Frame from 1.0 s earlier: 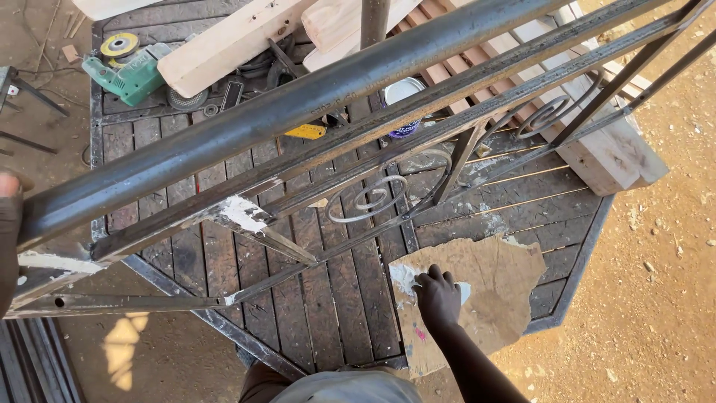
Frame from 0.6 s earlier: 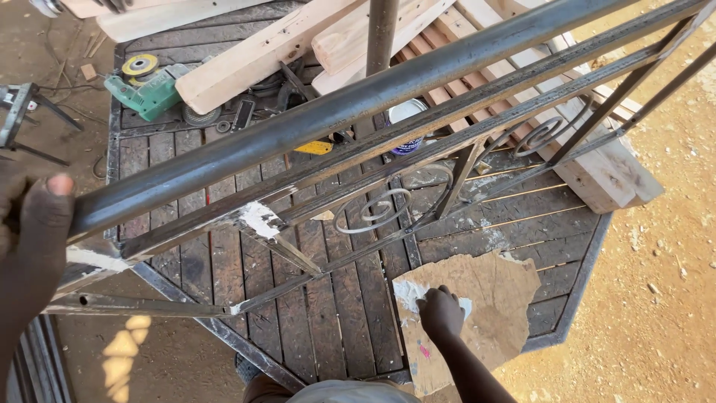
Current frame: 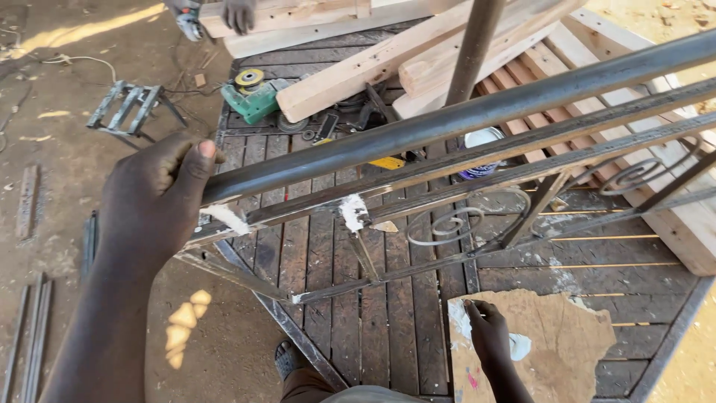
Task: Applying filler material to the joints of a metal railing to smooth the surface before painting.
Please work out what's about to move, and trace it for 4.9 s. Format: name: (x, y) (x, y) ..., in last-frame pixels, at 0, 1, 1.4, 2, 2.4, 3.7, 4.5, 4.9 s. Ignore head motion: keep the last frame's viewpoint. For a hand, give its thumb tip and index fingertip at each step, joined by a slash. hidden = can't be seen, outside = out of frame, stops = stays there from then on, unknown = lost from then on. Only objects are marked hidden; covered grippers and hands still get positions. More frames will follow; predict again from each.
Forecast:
metal railing with scrollwork: (539, 199) (561, 223) (598, 222) (512, 219) outside (648, 110) (478, 273) (496, 231)
left hand: (210, 148)/(216, 173) (478, 176)/(432, 139) (630, 123)/(624, 114) (491, 81)/outside outside (404, 162)/(400, 131) (307, 250)/(271, 196) (366, 198)/(326, 172)
right hand: (468, 301)/(465, 307) (498, 306)/(491, 307) (502, 328)/(494, 329) (686, 252)/(640, 243) outside unknown

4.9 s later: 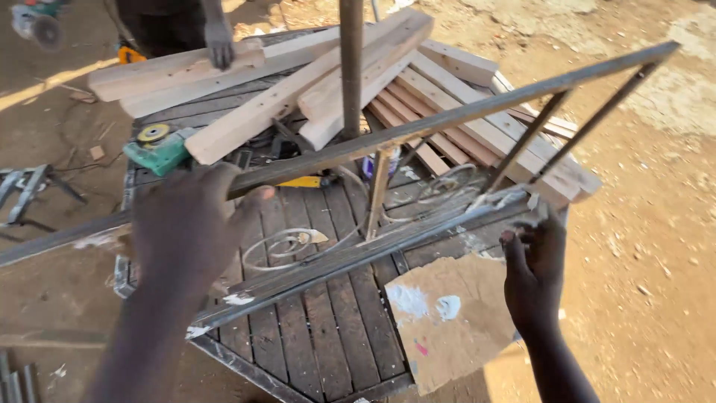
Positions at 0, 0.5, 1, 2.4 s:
metal railing with scrollwork: (378, 190) (353, 175) (394, 212) (327, 330)
cardboard sheet with filler: (450, 316) (450, 316) (479, 313) outside
left hand: (266, 187)/(228, 177) (230, 180)/(200, 174) (369, 211)/(336, 188) outside
right hand: (505, 238)/(528, 214) (463, 377)/(472, 381) (477, 354)/(479, 345) outside

